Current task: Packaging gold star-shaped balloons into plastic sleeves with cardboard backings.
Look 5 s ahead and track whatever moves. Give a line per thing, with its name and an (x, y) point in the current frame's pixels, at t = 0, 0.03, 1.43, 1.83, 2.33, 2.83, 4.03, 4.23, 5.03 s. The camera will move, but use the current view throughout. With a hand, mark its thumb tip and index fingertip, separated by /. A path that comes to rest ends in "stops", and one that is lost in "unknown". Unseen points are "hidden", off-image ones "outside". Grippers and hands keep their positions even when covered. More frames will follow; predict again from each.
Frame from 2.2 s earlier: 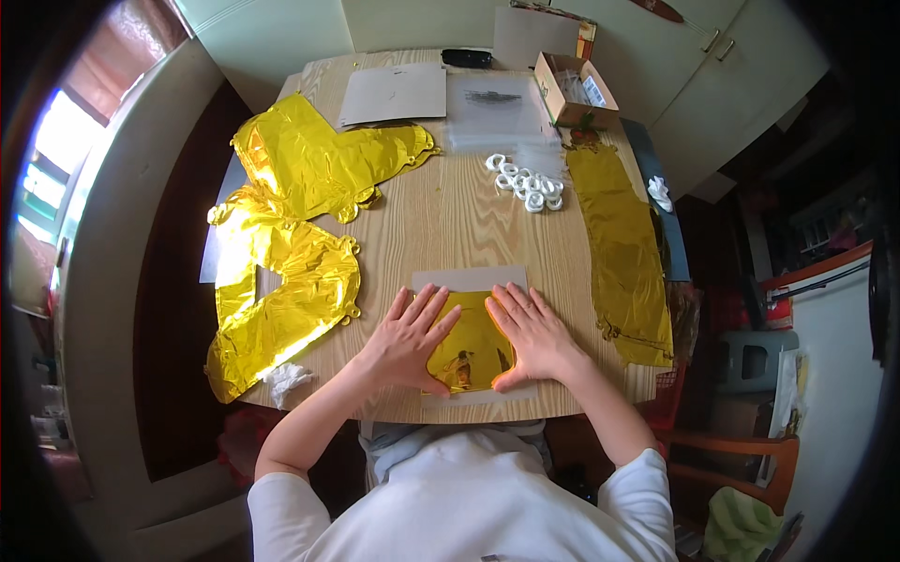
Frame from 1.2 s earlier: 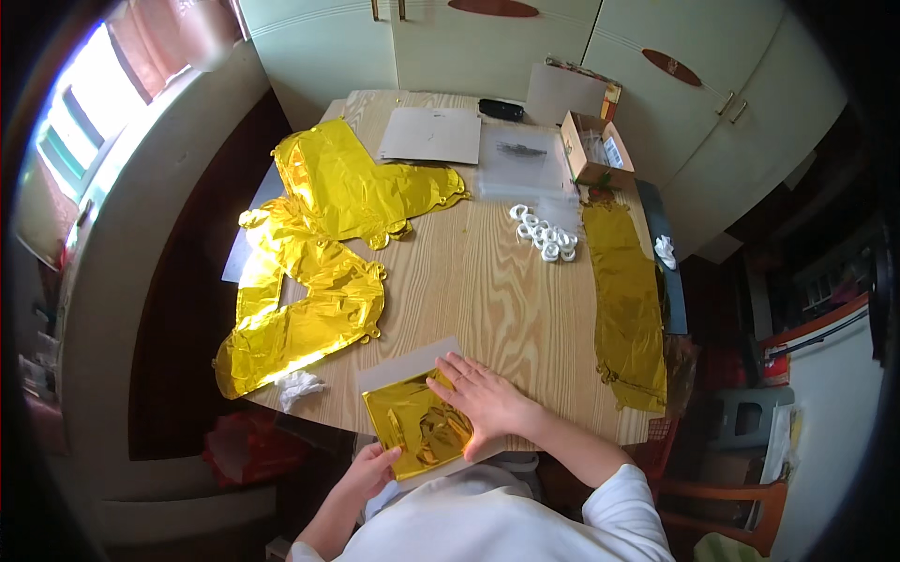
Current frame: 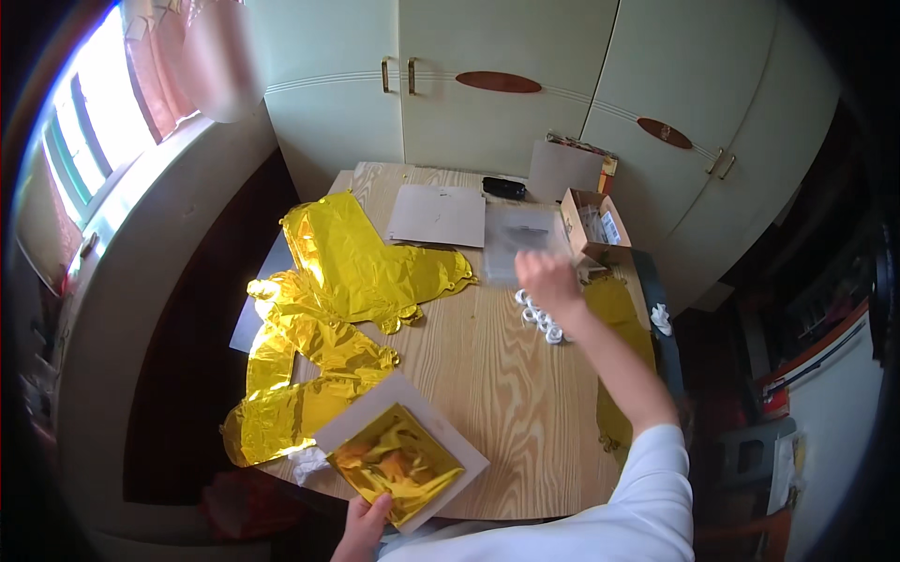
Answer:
folded gold foil balloon: (395, 464) (390, 462) (411, 488) (415, 487) (419, 483) (423, 487) (420, 488) (421, 489) (413, 483)
cardboard backing card: (401, 455) (396, 452) (412, 480) (415, 479) (419, 476) (426, 478) (426, 479) (429, 481) (421, 475)
clear plastic sleeve with printed warning: (525, 244) (525, 247) (512, 437) (512, 439) (511, 436) (514, 428) stops
left hand: (385, 494)/(393, 487) (379, 495)/(388, 488) (403, 519)/(409, 515) (409, 519)/(415, 515) (411, 517)/(419, 513) (415, 518)/(422, 515) (405, 517)/(415, 510) (404, 518)/(415, 510) (398, 516)/(407, 506)
right hand: (531, 266)/(533, 267) (523, 284)/(525, 284) (477, 457)/(487, 428) (488, 456)/(486, 439) (482, 444)/(484, 441) (473, 442)/(473, 442) (481, 452)/(478, 448) (483, 450)/(480, 446) (493, 472)/(493, 469)

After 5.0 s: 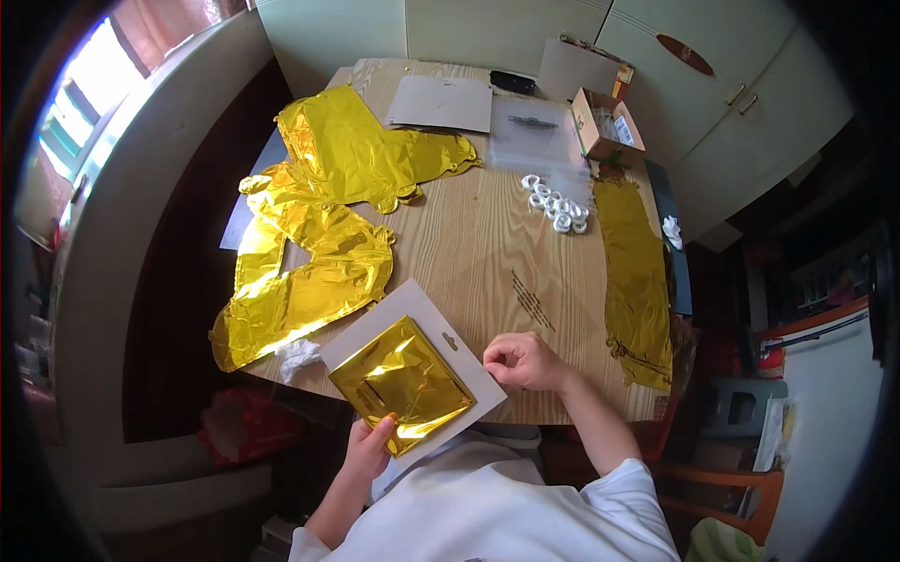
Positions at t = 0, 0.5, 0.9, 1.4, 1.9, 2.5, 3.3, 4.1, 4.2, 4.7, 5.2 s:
folded gold foil balloon: (402, 384) (392, 381) (421, 398) (426, 399) (427, 401) (430, 387) (440, 376) (447, 379) (446, 378) (458, 372) (461, 375)
cardboard backing card: (411, 374) (400, 372) (428, 392) (433, 393) (437, 396) (436, 379) (453, 369) (457, 371) stops
clear plastic sleeve with printed warning: (510, 318) (510, 312) (512, 314) (510, 314) (507, 314) (504, 332) (481, 349) (472, 359) (473, 358) (472, 359) (467, 365)
left hand: (387, 421)/(397, 410) (380, 416)/(388, 410) (402, 425)/(413, 420) (404, 426)/(415, 421) (402, 427)/(414, 421) (414, 417)/(425, 411) (439, 411)/(451, 405) (429, 419)/(439, 421) (428, 418)/(437, 420) (436, 415)/(445, 418) (440, 422)/(450, 428)
right hand: (488, 367)/(488, 364) (494, 334)/(497, 311) (490, 336)/(491, 317) (490, 341)/(490, 329) (495, 332)/(498, 334) (487, 351)/(494, 348) (470, 374)/(473, 377) (469, 387)/(469, 385) (472, 386)/(472, 385) (472, 397)/(473, 396) (463, 389)/(465, 390)

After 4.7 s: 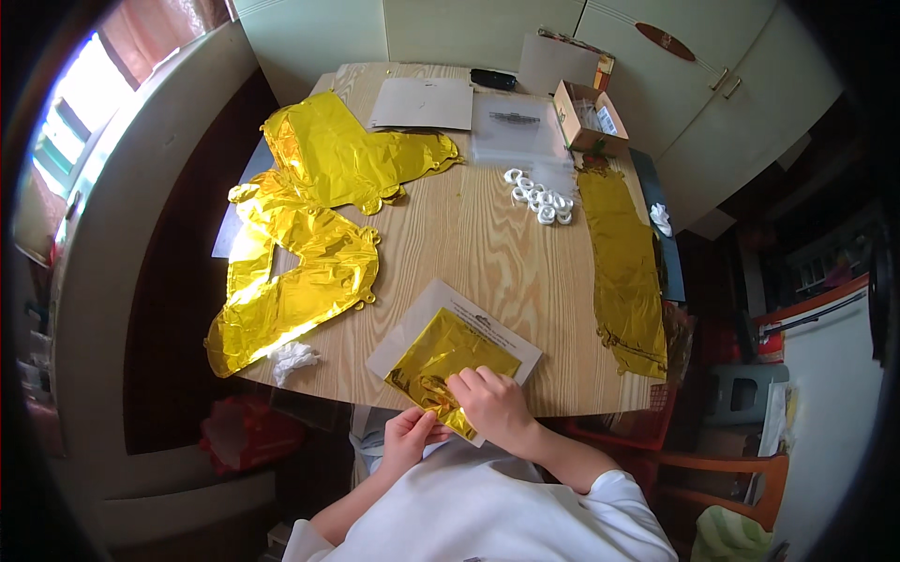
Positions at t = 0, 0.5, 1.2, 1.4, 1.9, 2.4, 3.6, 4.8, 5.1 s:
folded gold foil balloon: (449, 368) (452, 371) (447, 370) (447, 369) (450, 371) (451, 361) (463, 341) (464, 320) (473, 312)
cardboard backing card: (453, 361) (454, 365) (447, 363) (447, 362) (450, 364) (451, 354) (460, 335) (461, 315) (468, 310)
clear plastic sleeve with printed warning: (461, 354) (456, 360) (445, 365) (445, 365) (448, 366) (449, 361) (460, 342) (461, 322) (469, 316)
left hand: (429, 412)/(438, 415) (434, 419)/(444, 425) (437, 422)/(446, 427) (419, 420)/(445, 422) (421, 421)/(445, 421) (425, 423)/(451, 417) (438, 391)/(446, 363) (424, 349)/(428, 330) (422, 334)/(423, 327)
right hand: (464, 392)/(464, 391) (454, 385)/(456, 385) (437, 408)/(436, 401) (439, 427)/(424, 403) (444, 423)/(426, 402) (445, 413)/(435, 391) (481, 393)/(476, 378) (486, 356)/(485, 341) (550, 231)/(550, 224)

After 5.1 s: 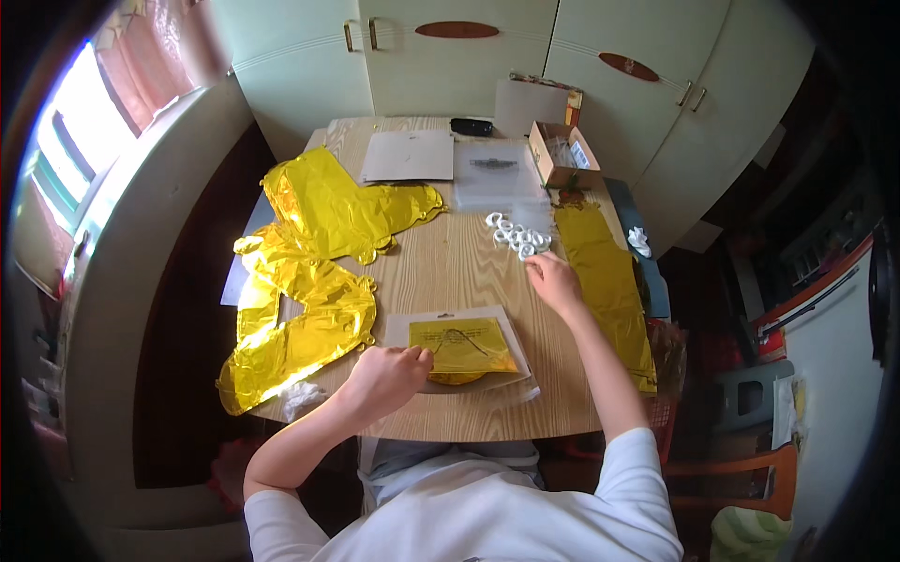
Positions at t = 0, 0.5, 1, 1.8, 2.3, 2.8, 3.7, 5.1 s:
cardboard backing card: (457, 347) (458, 342) (455, 339) (454, 343) (451, 342) (439, 342) stops
clear plastic sleeve with printed warning: (458, 353) (460, 346) (455, 343) (455, 348) (451, 346) (439, 346) stops
small white ribbon coil: hidden (527, 248) (455, 362) hidden hidden hidden hidden hidden
left hand: (415, 371)/(416, 364) (413, 360)/(413, 354) (418, 358)/(420, 350) (424, 375)/(418, 364) (419, 382)/(420, 362) (429, 389)/(424, 353) (473, 386)/(475, 334) (464, 390)/(474, 368)
right hand: (527, 267)/(527, 261) (522, 247)/(529, 247) (470, 377)/(465, 369) (426, 441)/(425, 386) (432, 426)/(434, 383) (510, 382)/(497, 365) (556, 236)/(556, 233) (499, 389)/(496, 369)

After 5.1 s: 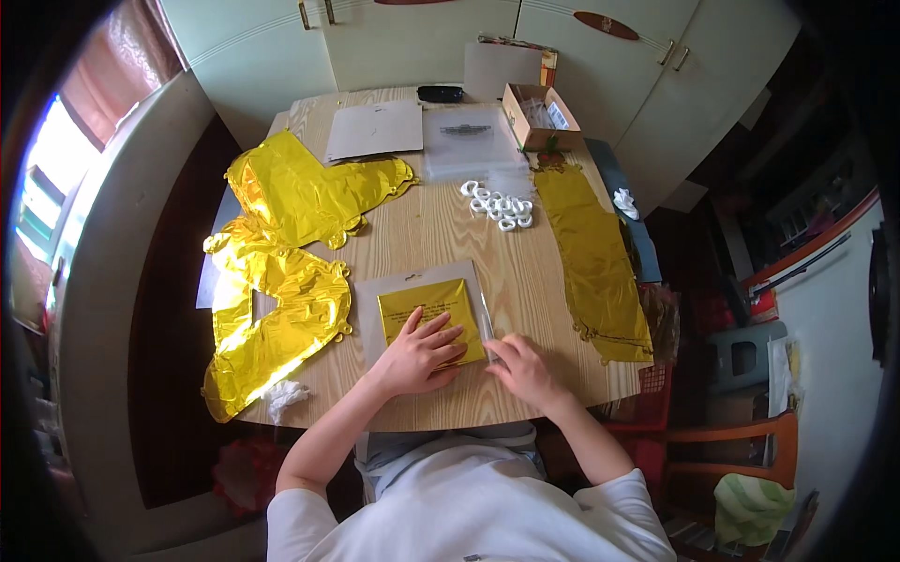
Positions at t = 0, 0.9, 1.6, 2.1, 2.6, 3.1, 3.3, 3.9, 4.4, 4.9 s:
thin peel-off adhesive liner strip: hidden hidden hidden hidden hidden hidden (438, 393) (497, 375) hidden hidden
left hand: (454, 372)/(462, 348) (414, 379)/(417, 334) (402, 379)/(405, 357) (397, 379)/(401, 359) (376, 388)/(381, 364) unknown
right hand: (490, 368)/(486, 347) (482, 364)/(471, 354) (454, 381)/(444, 368) (462, 374)/(450, 362) (394, 409)/(385, 395) (400, 408)/(401, 407) (398, 408)/(402, 406) (530, 361)/(526, 365) (524, 395)/(520, 379) (506, 421)/(497, 384)

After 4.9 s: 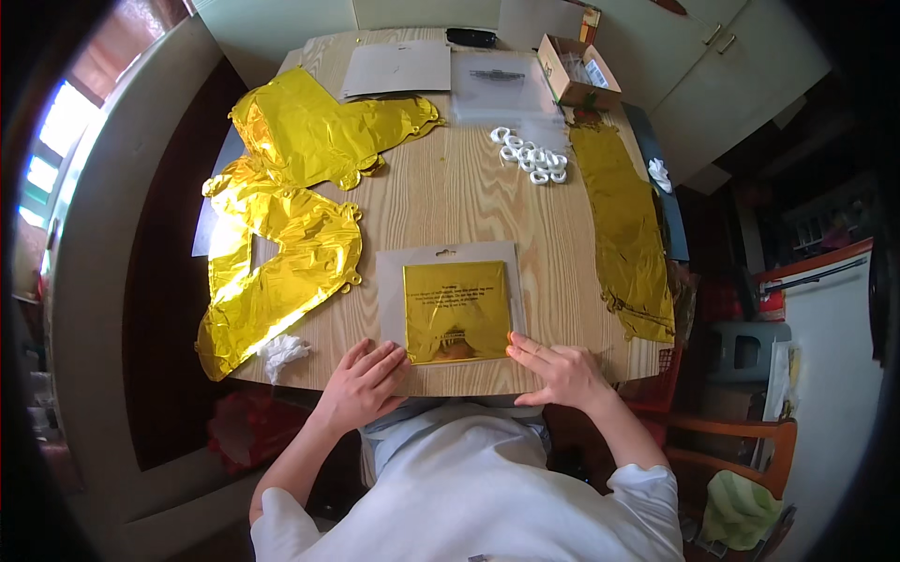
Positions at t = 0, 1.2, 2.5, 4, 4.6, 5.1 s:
left hand: (402, 397)/(408, 361) (397, 382)/(397, 382) (395, 376)/(392, 378) unknown
right hand: (521, 390)/(515, 350) (522, 366)/(529, 365) (515, 344)/(529, 348) (508, 312)/(517, 289) (468, 333)/(462, 295) (475, 342)/(468, 270)

